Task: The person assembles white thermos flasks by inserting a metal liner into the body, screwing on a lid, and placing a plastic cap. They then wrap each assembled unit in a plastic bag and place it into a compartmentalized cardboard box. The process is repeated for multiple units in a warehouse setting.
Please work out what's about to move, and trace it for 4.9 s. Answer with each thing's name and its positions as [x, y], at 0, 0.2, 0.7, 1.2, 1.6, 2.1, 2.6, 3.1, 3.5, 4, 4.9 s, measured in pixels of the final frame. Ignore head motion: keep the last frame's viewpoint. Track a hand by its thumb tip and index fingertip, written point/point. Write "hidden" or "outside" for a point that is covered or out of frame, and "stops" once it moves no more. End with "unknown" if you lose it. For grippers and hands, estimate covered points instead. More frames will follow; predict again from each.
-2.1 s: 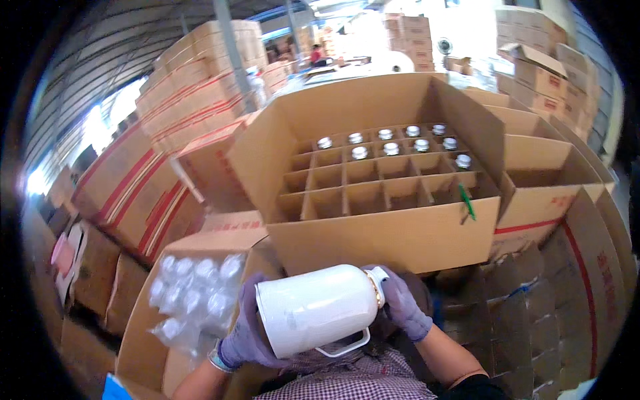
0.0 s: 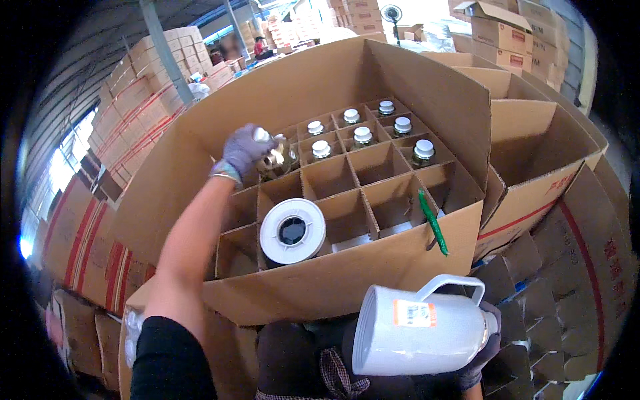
white thermos body with handle: [422, 330] [426, 306] [346, 371] [324, 366] [264, 391] [350, 356] [413, 322] [320, 346] [317, 357] [304, 389] [304, 389]
white round base lid with black center: [292, 231] [292, 231] [292, 231] [292, 231] [292, 231] [292, 231] [290, 221] outside [240, 381] [253, 370] [284, 328]
shiny metal liner with white stopper: [275, 156] [197, 188] outside outside outside [323, 367] [394, 331] [300, 358] hidden hidden hidden
left hand: [276, 145]/[261, 136] [195, 206]/[171, 158] outside/[260, 367] [293, 394]/[265, 352] [277, 393]/[274, 371] [260, 348]/[259, 328] [301, 220]/[291, 181] outside/[244, 382] outside/[267, 366] [218, 383]/[240, 333] [299, 375]/[288, 359]
right hand: [485, 323]/[481, 309] [503, 313]/[482, 291] [389, 341]/[380, 327] [384, 358]/[371, 349] outside [425, 345]/[402, 335] [480, 327]/[461, 314] [352, 371]/[355, 343] [333, 386]/[334, 363] [271, 382]/[254, 348] [275, 339]/[260, 308]

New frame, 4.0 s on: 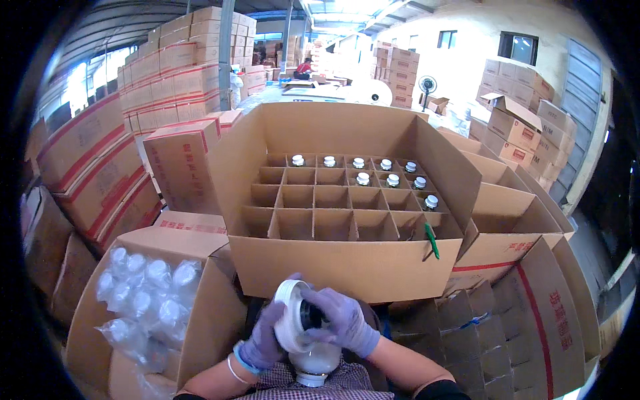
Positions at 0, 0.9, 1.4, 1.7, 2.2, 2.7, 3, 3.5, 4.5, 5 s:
white thermos body with handle: [316, 355] [316, 355] [316, 355] [316, 338] [316, 351] [312, 344] [312, 342] [309, 346] [309, 354] [332, 360]
white round base lid with black center: [295, 315] [334, 283] [317, 264] [319, 303] [318, 318] [321, 299] [315, 295] [314, 305] [315, 320] [353, 335]
left hand: [287, 309]/[300, 279] [333, 325]/[346, 297] [309, 286]/[308, 261] [308, 294]/[315, 297] [315, 339]/[318, 321] [289, 296]/[295, 290] [292, 290]/[300, 286] [284, 306]/[295, 311] [311, 309]/[309, 291] [321, 380]/[318, 339]
right hand: [307, 328]/[303, 295] [325, 290]/[323, 263] [356, 258]/[348, 257] [335, 305]/[324, 300] [336, 316]/[321, 319] [339, 306]/[331, 296] [334, 300]/[328, 294] [333, 316]/[323, 312] [329, 346]/[315, 330] [339, 343]/[333, 315]

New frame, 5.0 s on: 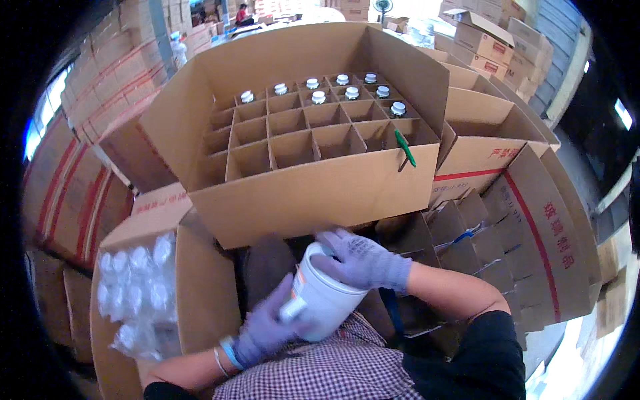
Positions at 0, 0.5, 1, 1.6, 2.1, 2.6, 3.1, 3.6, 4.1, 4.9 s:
white thermos body with handle: [322, 298] [323, 313] [312, 319] [311, 292] [304, 296] [304, 302] [307, 304] [311, 297] [306, 308] [312, 306]
white round base lid with black center: [335, 266] [325, 292] [313, 302] [310, 258] [308, 268] [310, 282] [320, 287] [322, 269] [312, 289] [329, 281]
green-handled pronged tool: [405, 148] [405, 148] [405, 148] [417, 153] [402, 189] [369, 249] [338, 266] [369, 223] [336, 256] [331, 254]
left hand: [313, 325]/[301, 278] [308, 309]/[313, 266] [299, 305]/[300, 272] [294, 307]/[284, 278] [273, 299]/[282, 275] [271, 302]/[287, 282] [278, 305]/[292, 281] [289, 311]/[283, 279] [272, 304]/[288, 285] [285, 319]/[296, 284]
right hand: [322, 278]/[309, 248] [343, 323]/[300, 275] [336, 330]/[295, 291] [397, 139]/[408, 133] [386, 163]/[389, 174] [365, 258]/[350, 247] [347, 282]/[339, 276] [352, 232]/[355, 233] [350, 279]/[340, 277] [331, 277]/[337, 264]

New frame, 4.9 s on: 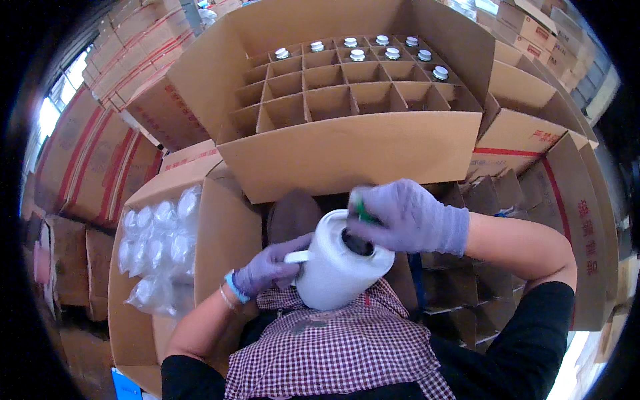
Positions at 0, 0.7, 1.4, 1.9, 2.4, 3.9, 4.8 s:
white thermos body with handle: [336, 268] [344, 272] [354, 268] [346, 270] [349, 255] [324, 233] [324, 233]
white round base lid with black center: [357, 242] [357, 260] [371, 255] [363, 259] [360, 226] [310, 187] hidden
green-handled pronged tool: [362, 212] [367, 222] [403, 211] [379, 213] [368, 225] hidden [434, 113]
open cardboard box of bagged thermoses: [180, 270] [180, 270] [180, 270] [180, 270] [180, 270] [180, 270] [203, 306]
left hand: [305, 279]/[321, 243] [302, 278]/[324, 243] [319, 317]/[320, 258] [306, 283]/[324, 243] [328, 300]/[326, 244] [271, 269]/[259, 223] [148, 397]/[146, 392]
right hand: [360, 237]/[367, 224] [398, 266]/[388, 256] [386, 214]/[390, 209] [400, 266]/[388, 254] [376, 238]/[375, 224] [450, 88]/[451, 74] [235, 296]/[198, 290]

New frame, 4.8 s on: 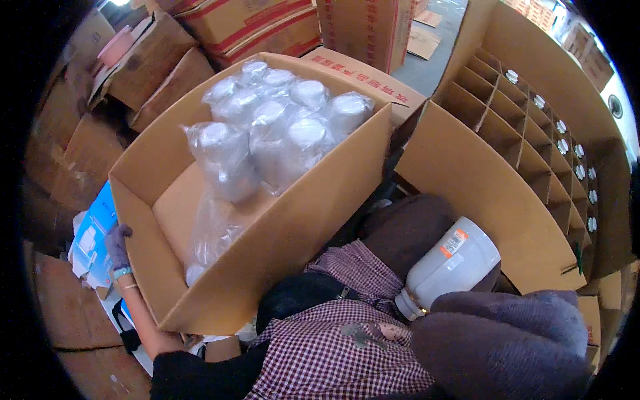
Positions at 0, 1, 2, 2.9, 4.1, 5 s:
white thermos body with handle: [450, 268] [441, 276] [448, 264] [446, 280] [430, 279] [447, 269]
white plastic cap: [197, 274] [197, 274] [197, 274] [192, 150] [410, 253] [483, 224]
clear plastic bag: [213, 232] [213, 232] [246, 128] [249, 161] stops
open cardboard box of bagged thermoses: [250, 195] [278, 165] [272, 151] stops
left hand: [121, 231]/[123, 224] [169, 200]/[162, 190] [240, 145]/[251, 130] [194, 155]/[181, 149] [383, 273]/[405, 217] [282, 161]/[276, 163]
right hand: [411, 298]/[405, 279] [421, 247]/[425, 218] [440, 312]/[439, 298] [473, 288]/[483, 279] [446, 282]/[457, 267] [490, 272]/[493, 248]

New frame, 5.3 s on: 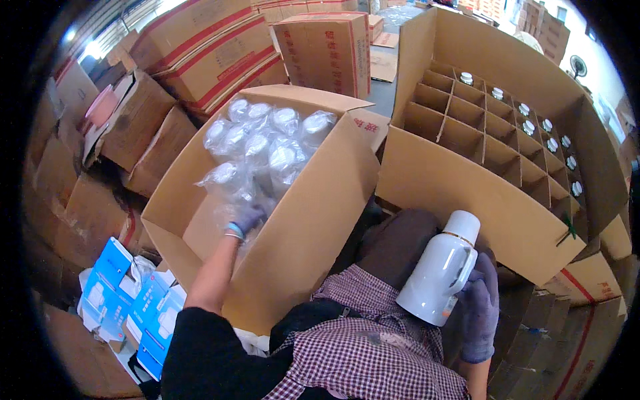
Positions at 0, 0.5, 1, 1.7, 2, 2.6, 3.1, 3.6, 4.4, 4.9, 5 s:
white thermos body with handle: [438, 276] [436, 281] [436, 281] [407, 285] [438, 266] [443, 271] [443, 271] [443, 271] [504, 348] outside outside
white plastic cap: [462, 226] [476, 228] [476, 228] [436, 337] [428, 323] [416, 319] [416, 319] [416, 319] [472, 392] outside outside
clear plastic bag: [240, 212] [396, 185] [458, 174] [428, 188] [428, 185] [426, 190] [443, 190] [434, 258] [516, 359] outside outside
left hand: [265, 209]/[264, 210] [330, 243]/[346, 196] [411, 206]/[410, 195] [385, 217]/[384, 208] [401, 241]/[408, 224] [416, 236]/[414, 216] [414, 225]/[417, 207] [382, 314]/[388, 308] [430, 369]/[447, 368] [428, 265]/[440, 254] [429, 271]/[441, 264]
right hand: [480, 278]/[481, 256] [406, 220]/[462, 159] [476, 235]/[483, 219] [442, 274]/[465, 253] [467, 275]/[483, 265] [469, 236]/[468, 230] [474, 228]/[475, 221] [418, 352]/[422, 342] [489, 361]/[508, 348] outside outside

